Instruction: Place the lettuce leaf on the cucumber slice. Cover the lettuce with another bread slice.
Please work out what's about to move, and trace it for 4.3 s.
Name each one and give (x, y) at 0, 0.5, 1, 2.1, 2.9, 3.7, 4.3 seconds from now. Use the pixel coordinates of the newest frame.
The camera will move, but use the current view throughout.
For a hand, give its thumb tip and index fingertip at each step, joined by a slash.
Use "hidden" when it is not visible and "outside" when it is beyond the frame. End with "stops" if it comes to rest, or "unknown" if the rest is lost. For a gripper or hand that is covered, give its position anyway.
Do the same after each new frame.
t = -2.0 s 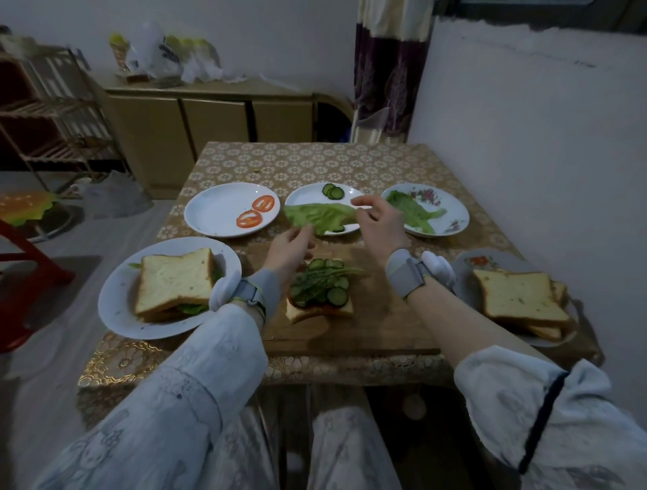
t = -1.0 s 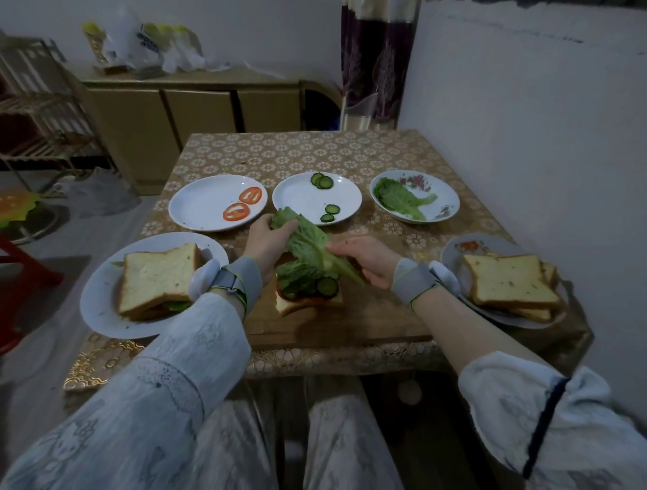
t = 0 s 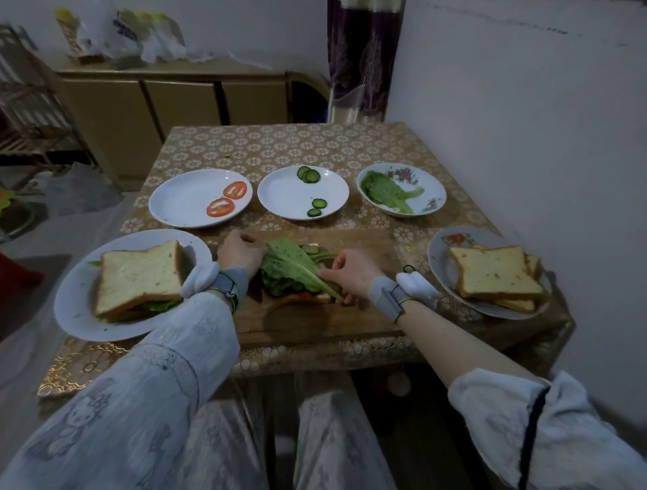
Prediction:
long green lettuce leaf: (295, 267) (308, 273) (308, 273) (308, 273) (308, 273) hidden hidden
bread slice: (494, 272) (494, 272) (493, 271) (470, 249) (296, 242) (297, 266) (297, 267)
left hand: (267, 244)/(253, 240) (323, 224)/(328, 221) (457, 253)/(460, 255) (451, 239)/(450, 237) (267, 236)/(264, 225) (268, 262)/(262, 259) (266, 259)/(262, 262)
right hand: (318, 269)/(335, 276) (370, 254)/(373, 265) (524, 259)/(523, 270) (502, 238)/(505, 239) (322, 234)/(324, 231) (324, 254)/(327, 251) (320, 249)/(339, 250)

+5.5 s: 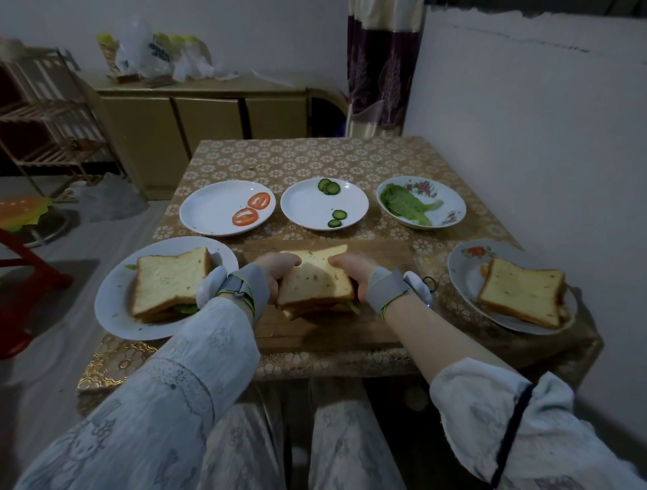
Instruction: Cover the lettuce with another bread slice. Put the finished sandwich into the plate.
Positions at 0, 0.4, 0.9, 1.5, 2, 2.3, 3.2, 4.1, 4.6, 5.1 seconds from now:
bread slice: (314, 276) (311, 274) (282, 248) (170, 250) (178, 263) (179, 265) (168, 264) stops
sandwich base with vegetables: (317, 307) (314, 305) (282, 278) (165, 282) (177, 292) (179, 293) (169, 296) stops
bread slice: (522, 292) (522, 292) (522, 292) (522, 292) (522, 292) (522, 292) (522, 292) (534, 286) (537, 290) (538, 289)
left hand: (303, 265)/(296, 273) (304, 258)/(295, 272) (259, 234)/(259, 249) (137, 234)/(137, 251) (142, 250)/(141, 263) (143, 252)/(134, 268) (364, 264)/(365, 254) (398, 273)/(405, 279) (394, 275)/(398, 279) (395, 276)/(398, 280)
right hand: (328, 261)/(336, 266) (317, 256)/(321, 261) (290, 233)/(293, 236) (177, 233)/(177, 239) (177, 241)/(197, 248) (190, 245)/(208, 251) (397, 238)/(409, 255) (488, 276)/(513, 261) (488, 275)/(478, 279) (491, 270)/(488, 278)

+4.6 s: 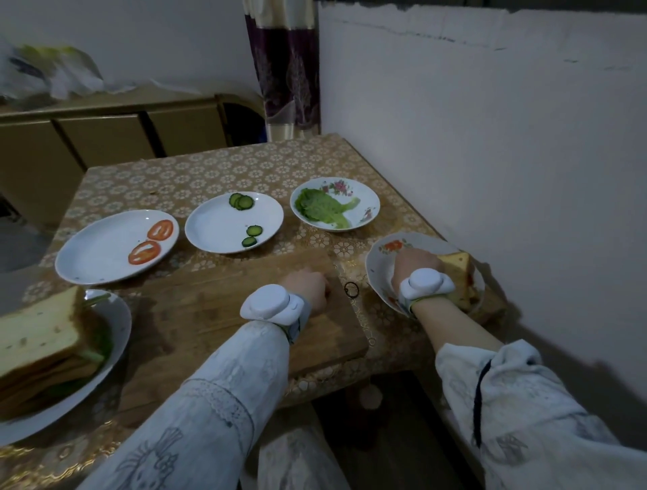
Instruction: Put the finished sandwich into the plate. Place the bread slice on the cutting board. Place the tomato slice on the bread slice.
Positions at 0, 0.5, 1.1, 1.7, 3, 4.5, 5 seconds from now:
bread slice: (450, 275) (453, 274) (393, 243) (241, 269) (245, 316) stops
tomato slice: (144, 253) (144, 253) (144, 253) (144, 253) (144, 253) (149, 258) (155, 222)
tomato slice: (160, 230) (160, 230) (160, 230) (160, 230) (160, 230) (162, 220) (176, 199)
left hand: (313, 289)/(321, 290) (313, 289)/(321, 291) (306, 289)/(319, 282) (192, 294)/(191, 275) (197, 290)/(201, 286) (142, 249)/(142, 249) (150, 207)/(152, 214)
right hand: (404, 268)/(396, 275) (406, 264)/(406, 271) (407, 219)/(400, 230) (235, 246)/(249, 265) (257, 270)/(264, 272) (172, 212)/(170, 216) (176, 190)/(182, 197)

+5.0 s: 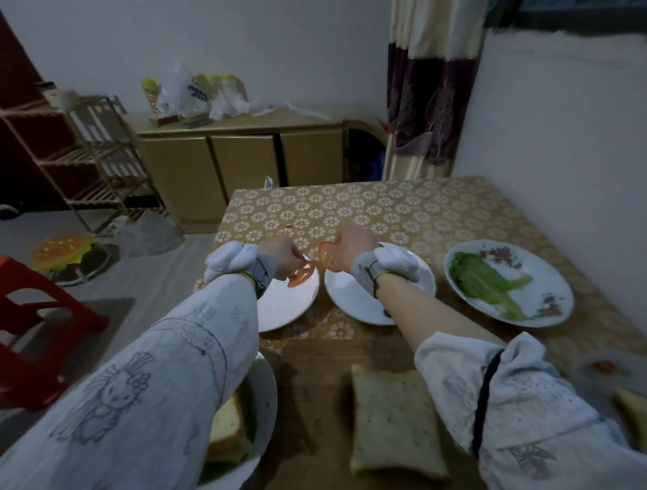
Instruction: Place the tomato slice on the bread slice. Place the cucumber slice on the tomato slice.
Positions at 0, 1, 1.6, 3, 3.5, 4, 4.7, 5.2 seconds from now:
tomato slice: (301, 274) (377, 418) stops
tomato slice: (329, 256) (409, 382) (409, 391) (408, 398) stops
stack of cucumber slices: (379, 254) (379, 254) (379, 254) (379, 254) (385, 255) (381, 251) (368, 246) (382, 314)
left hand: (304, 261)/(301, 265) (373, 401)/(375, 401) (372, 396)/(370, 400) (355, 266)/(360, 263) (383, 254)/(376, 233) (385, 252)/(375, 238) (367, 247)/(365, 247) (389, 304)/(383, 315)
right hand: (329, 244)/(338, 256) (410, 371)/(410, 379) (422, 372)/(433, 385) (391, 311)/(390, 299) (415, 277)/(410, 266) (417, 260)/(410, 247) (413, 260)/(409, 251) (424, 303)/(408, 300)

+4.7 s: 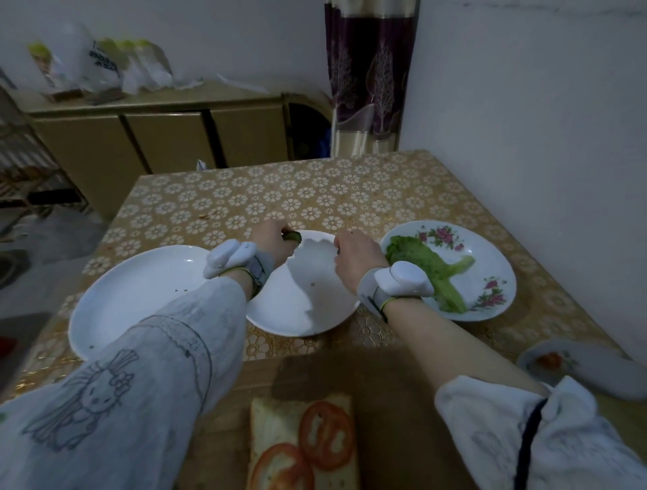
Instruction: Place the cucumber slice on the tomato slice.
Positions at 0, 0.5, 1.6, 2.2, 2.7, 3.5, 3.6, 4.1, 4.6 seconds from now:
stack of cucumber slices: (291, 236) (293, 322) (300, 401) (290, 408) (289, 398) (280, 385) (287, 382) (296, 384) (297, 376)
pair of small cucumber slices: hidden hidden hidden hidden hidden (331, 445) (327, 440) (331, 477) outside
left hand: (290, 238)/(290, 237) (301, 314)/(293, 329) (304, 398)/(303, 386) (288, 427)/(295, 397) (276, 413)/(281, 391) (244, 407)/(247, 378) (251, 413)/(253, 378) (278, 455)/(279, 414) (274, 458)/(276, 417)
right hand: (341, 251)/(339, 240) (340, 311)/(326, 306) (329, 416)/(322, 404) (308, 419)/(302, 405) (319, 407)/(325, 434) (320, 406)/(329, 428) (324, 406)/(329, 418) (329, 450)/(320, 426) (336, 451)/(322, 428)

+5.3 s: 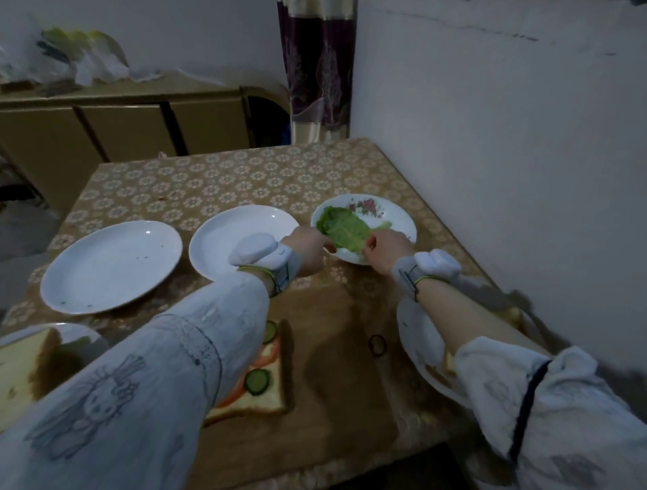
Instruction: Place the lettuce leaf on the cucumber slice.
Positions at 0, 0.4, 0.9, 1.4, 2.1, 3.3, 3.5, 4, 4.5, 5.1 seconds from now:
broad green lettuce leaf: (345, 228) (344, 224) (385, 199) (388, 191) (292, 272) (279, 300) (284, 299) (287, 286) (232, 331) (233, 336)
ruffled green lettuce leaf: hidden hidden (362, 226) (351, 224) (196, 400) (205, 404) (206, 405) (198, 425) stops
left hand: (318, 249)/(335, 246) (324, 236)/(338, 240) (355, 235)/(352, 230) (343, 207)/(341, 208) (238, 298)/(238, 299) (214, 351)/(192, 329) (217, 347)/(191, 329) (203, 341)/(191, 338) (214, 307)/(211, 298) (203, 308)/(201, 297)
right hand: (367, 245)/(371, 253) (359, 243)/(363, 249) (389, 219)/(386, 221) (387, 218)/(379, 219) (264, 294)/(260, 296) (283, 296)/(294, 314) (301, 289)/(306, 312) (296, 297)/(300, 287) (271, 335)/(266, 321) (294, 376)/(275, 359)

